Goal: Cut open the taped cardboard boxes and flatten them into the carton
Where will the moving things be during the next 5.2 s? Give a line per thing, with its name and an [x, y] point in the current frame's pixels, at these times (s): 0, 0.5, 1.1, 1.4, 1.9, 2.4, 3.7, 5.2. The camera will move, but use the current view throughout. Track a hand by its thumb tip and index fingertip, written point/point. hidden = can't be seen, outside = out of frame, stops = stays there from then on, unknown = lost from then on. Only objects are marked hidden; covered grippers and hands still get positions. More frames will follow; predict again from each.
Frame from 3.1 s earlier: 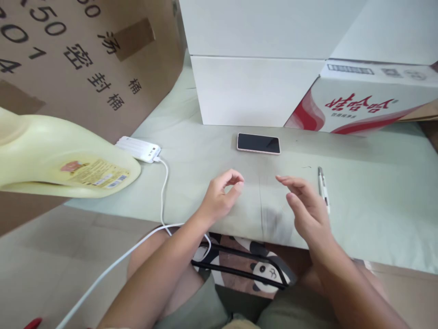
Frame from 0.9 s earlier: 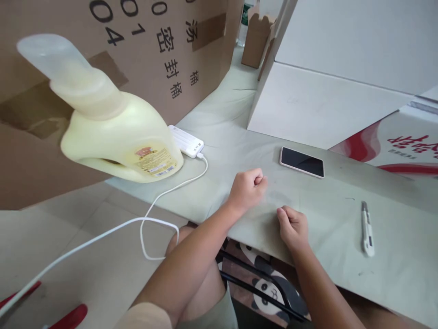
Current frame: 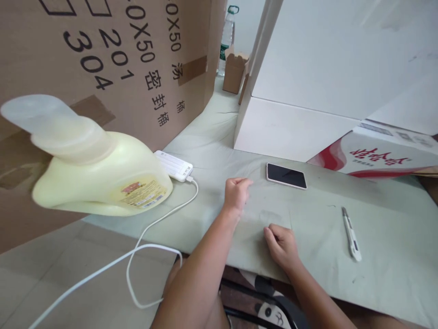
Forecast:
left hand: [252, 181]/[237, 190] [244, 177]/[230, 186] [219, 172]/[216, 187] [217, 169]/[218, 185] [224, 168]/[227, 187] [229, 164]/[232, 187] [277, 193]/[270, 197] [269, 194]/[272, 196]
right hand: [265, 226]/[278, 243] [266, 226]/[279, 243] [267, 226]/[280, 244] [266, 227]/[280, 245] [249, 201]/[246, 201] [255, 203]/[252, 206] [275, 195]/[273, 197] [270, 195]/[273, 195]

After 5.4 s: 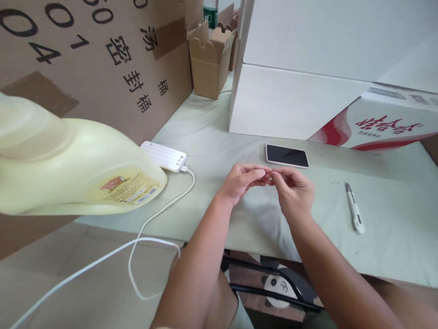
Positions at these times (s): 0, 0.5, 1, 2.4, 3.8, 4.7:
brown cardboard box with notched flaps: [211, 62] [211, 62] [211, 62] [191, 74] outside [388, 179]
left hand: [270, 174]/[271, 174] [263, 163]/[260, 166] [256, 166]/[261, 170] [229, 139]/[231, 148] [321, 207]/[298, 208] [363, 272]/[333, 275]
right hand: [270, 173]/[271, 174] [259, 165]/[258, 169] [262, 166]/[257, 166] [192, 94]/[186, 83] [391, 212]/[391, 218] [377, 211]/[381, 217]

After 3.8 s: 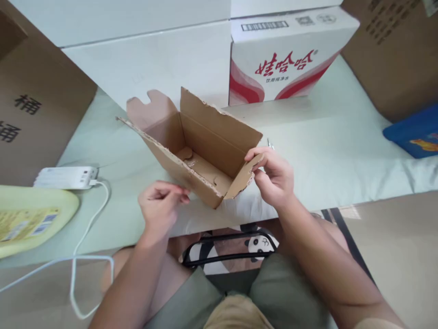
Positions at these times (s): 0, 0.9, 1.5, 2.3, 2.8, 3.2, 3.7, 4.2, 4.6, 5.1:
brown cardboard box with notched flaps: [195, 151] [192, 151] [189, 151] [189, 154] [192, 158] [190, 164] stops
left hand: [187, 188]/[181, 194] [240, 232]/[240, 238] [254, 252]/[256, 258] [226, 242]/[229, 240] [188, 232]/[203, 229] [231, 294]/[248, 286] [222, 234]/[245, 249] [221, 207]/[226, 226] [223, 217]/[219, 233] [231, 232]/[227, 229]
right hand: [255, 169]/[250, 177] [254, 171]/[252, 176] [252, 171]/[249, 175] [252, 174]/[254, 179] [257, 167]/[262, 170] stops

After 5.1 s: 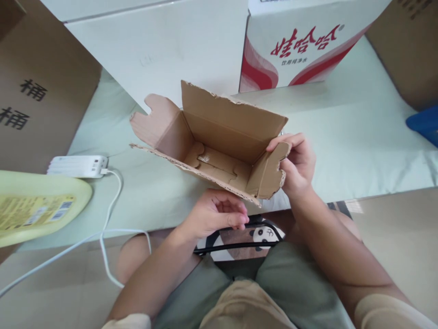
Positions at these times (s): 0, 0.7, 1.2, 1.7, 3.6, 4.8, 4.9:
brown cardboard box with notched flaps: [212, 146] [212, 147] [211, 147] [217, 156] [221, 145] [202, 160] [204, 160]
left hand: [251, 220]/[242, 217] [261, 235]/[264, 243] [265, 264]/[272, 270] [102, 163]/[116, 138] [223, 192]/[216, 209] [189, 176]/[198, 159] [193, 178]/[199, 160]
right hand: [279, 158]/[281, 157] [278, 156]/[281, 158] [277, 157]/[280, 158] [289, 160]/[288, 157] [264, 161]/[255, 147] [277, 157]/[278, 142] [280, 156]/[280, 139]

